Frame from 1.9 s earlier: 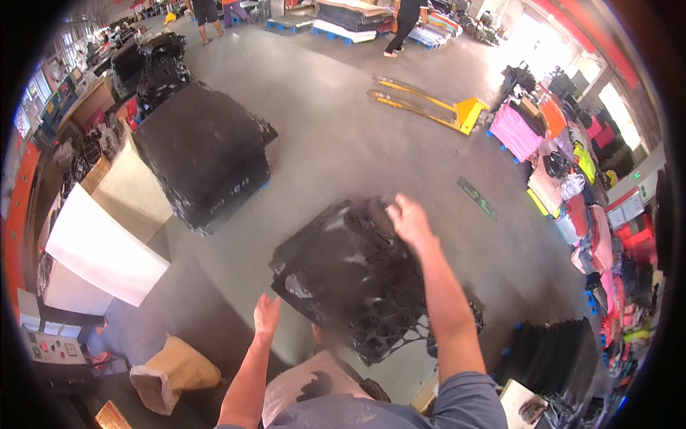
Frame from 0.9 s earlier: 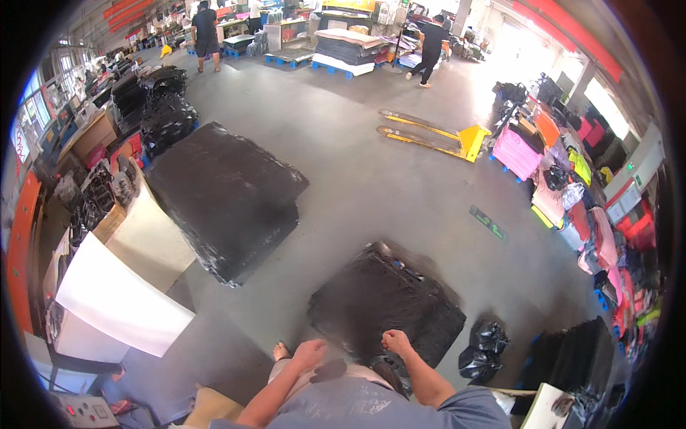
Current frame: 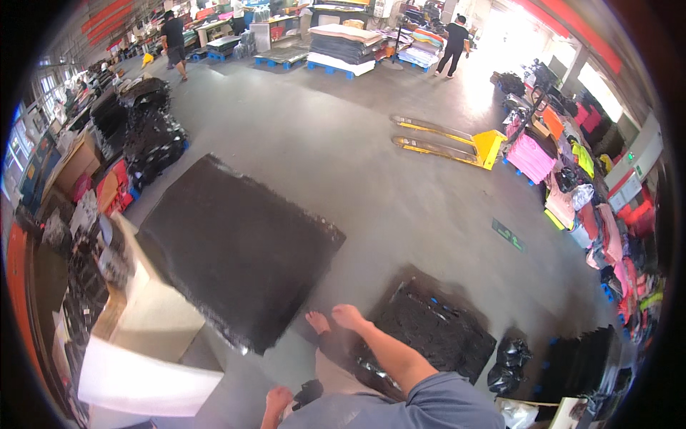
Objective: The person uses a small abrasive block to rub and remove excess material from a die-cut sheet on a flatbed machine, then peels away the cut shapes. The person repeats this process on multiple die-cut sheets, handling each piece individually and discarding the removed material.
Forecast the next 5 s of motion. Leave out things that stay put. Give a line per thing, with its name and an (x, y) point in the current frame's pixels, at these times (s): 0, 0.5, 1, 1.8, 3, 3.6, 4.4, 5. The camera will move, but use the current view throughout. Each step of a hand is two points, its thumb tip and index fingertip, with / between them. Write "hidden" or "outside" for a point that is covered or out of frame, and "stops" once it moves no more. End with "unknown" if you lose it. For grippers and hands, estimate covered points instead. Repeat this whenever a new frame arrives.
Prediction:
black rubber sheet: (238, 249) (240, 247) (237, 247) (222, 249) (236, 254) (230, 251) (174, 268) (178, 425)
left hand: (287, 389)/(288, 391) (246, 323)/(235, 321) (236, 324)/(217, 325) (230, 318)/(222, 323) (225, 326)/(228, 332) (214, 292)/(209, 289) (200, 365)/(196, 360) outside
right hand: (333, 317)/(333, 315) (305, 267)/(309, 253) (308, 250)/(317, 236) (281, 239)/(294, 240) (328, 256)/(330, 257) (290, 247)/(291, 243) (264, 289)/(272, 287) (218, 369)/(217, 366)

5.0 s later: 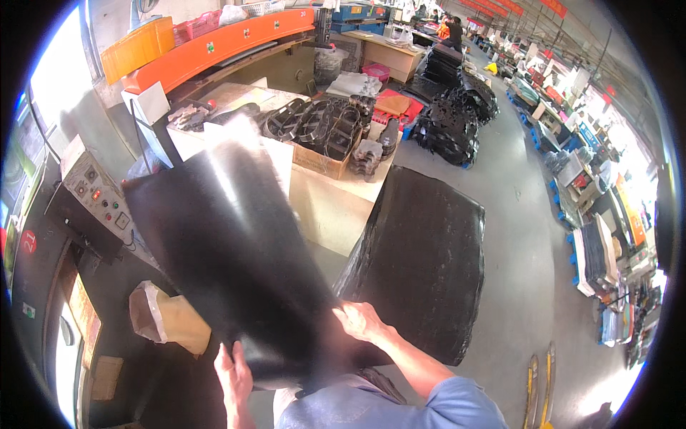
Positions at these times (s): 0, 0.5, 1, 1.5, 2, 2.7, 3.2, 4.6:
black rubber sheet: (241, 263) (173, 304) (123, 370) (106, 410) (84, 398) (77, 365) (76, 359) (76, 353)
left hand: (236, 344)/(237, 338) (211, 388)/(209, 385) (154, 428)/(150, 420) unknown
right hand: (335, 312)/(335, 308) (284, 320)/(293, 319) (186, 336)/(193, 335) (103, 342)/(105, 343) (88, 350)/(90, 351) (71, 308)/(75, 306) (76, 304)/(79, 284) (72, 296)/(76, 286)

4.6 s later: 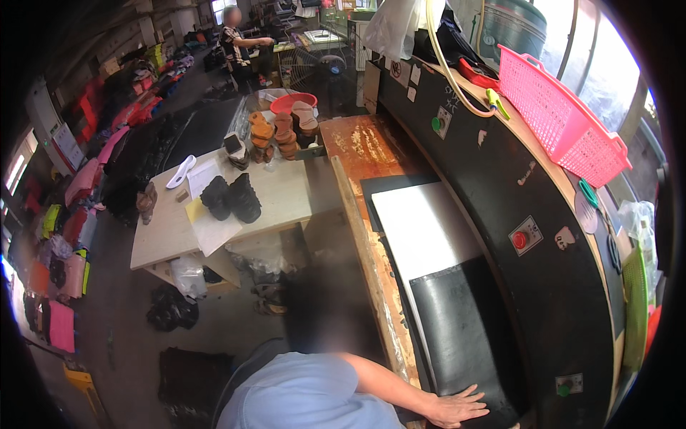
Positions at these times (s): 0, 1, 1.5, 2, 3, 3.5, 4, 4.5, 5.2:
black rubber sheet: (466, 343) (452, 348) (454, 348) (467, 361) (472, 327) (474, 319) (474, 328) (474, 357) (469, 343)
sole-shaped metal die block: hidden outside outside (491, 424) (498, 407) (499, 404) (500, 408) (496, 425) (457, 293)
left hand: (455, 428)/(486, 411) (437, 420)/(472, 412) (454, 426)/(485, 413) (445, 305)/(458, 288) (444, 261)/(445, 240) (445, 257)/(445, 236) (445, 262)/(446, 242) (441, 282)/(453, 265) (439, 272)/(450, 266)
right hand: (510, 423)/(515, 423) outside (483, 427)/(505, 428) (470, 422)/(499, 423) (475, 408)/(500, 409) (477, 404)/(501, 406) (476, 407)/(500, 410) (472, 427)/(501, 423) (434, 298)/(467, 286)

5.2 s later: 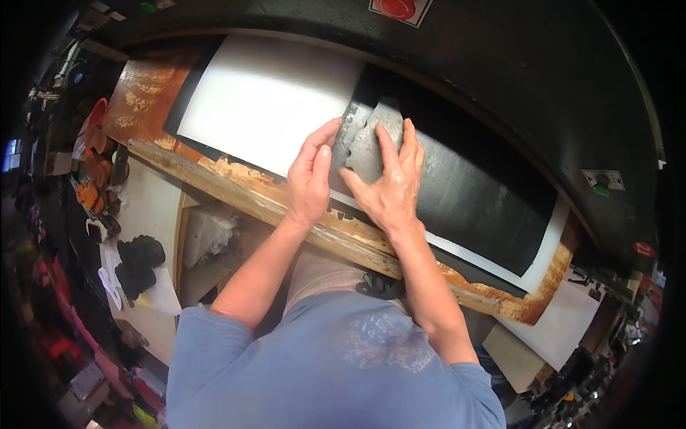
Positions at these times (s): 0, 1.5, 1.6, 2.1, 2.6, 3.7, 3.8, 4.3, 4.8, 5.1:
sole-shaped metal die block: (373, 145) hidden hidden hidden (348, 164) (392, 178) (394, 178) hidden hidden hidden
wooden sliding tray with white cutting board: (348, 220) (388, 198) (388, 199) (387, 208) (348, 228) (348, 228) (348, 228) (364, 230) (368, 226) (364, 220)
left hand: (325, 147)/(334, 123) (381, 199)/(367, 206) (383, 195)/(368, 201) (384, 204)/(372, 210) (313, 186)/(319, 169) (316, 180)/(321, 166) (334, 216)/(340, 211) (354, 212)/(348, 214) stops
right hand: (351, 173)/(379, 128) (505, 234)/(501, 235) (475, 232)/(476, 235) (479, 227)/(478, 231) (339, 184)/(367, 145) (377, 206)/(399, 159) (380, 204)/(409, 159) (531, 233)/(527, 232) (447, 236)/(446, 241) (448, 237)/(448, 239)

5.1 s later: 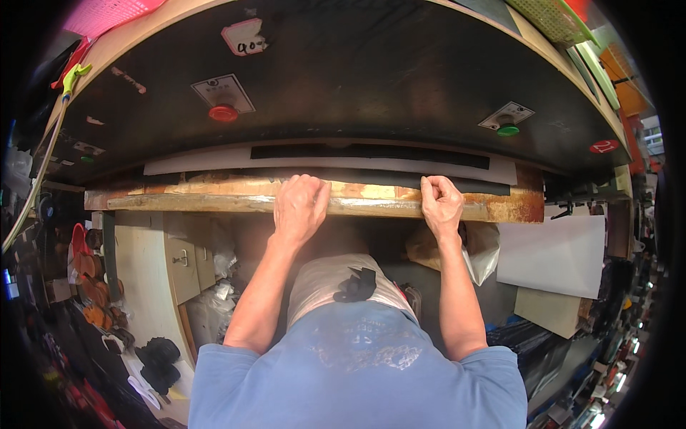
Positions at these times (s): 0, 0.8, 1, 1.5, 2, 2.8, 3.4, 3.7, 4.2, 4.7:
sole-shaped metal die block: hidden (380, 192) (393, 192) (382, 181) hidden hidden (366, 197) (414, 197) (416, 193) (421, 200)
wooden sliding tray with white cutting board: (338, 193) (338, 243) (338, 243) (353, 235) (368, 220) (368, 212) (357, 258) (357, 258) (357, 258) (367, 236)
left hand: (326, 187)/(318, 192) (315, 193)/(316, 174) (323, 191)/(325, 174) (363, 240)/(367, 234) (363, 219)/(364, 216) (366, 215)/(361, 216) (364, 203)/(366, 187) (360, 198)/(361, 182) (362, 194)/(365, 179) (379, 241)/(383, 234)
right hand: (425, 180)/(426, 183) (376, 212)/(383, 166) (388, 208)/(397, 171) (390, 196)/(403, 159) (486, 153)/(489, 156) (443, 205)/(444, 208) (380, 224)/(397, 187) (414, 219)/(432, 181) (419, 212)/(434, 181) (493, 169)/(495, 172)

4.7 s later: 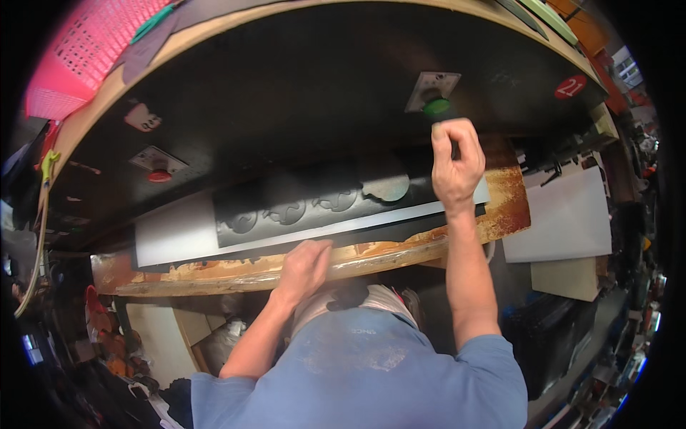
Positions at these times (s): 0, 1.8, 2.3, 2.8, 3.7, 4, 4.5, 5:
sole-shaped metal die block: (385, 180) (385, 180) (385, 180) (385, 180) (381, 212) (409, 212) (397, 209) (400, 204)
wooden sliding tray with white cutting board: (327, 249) (292, 314) (292, 314) (301, 309) (357, 294) stops

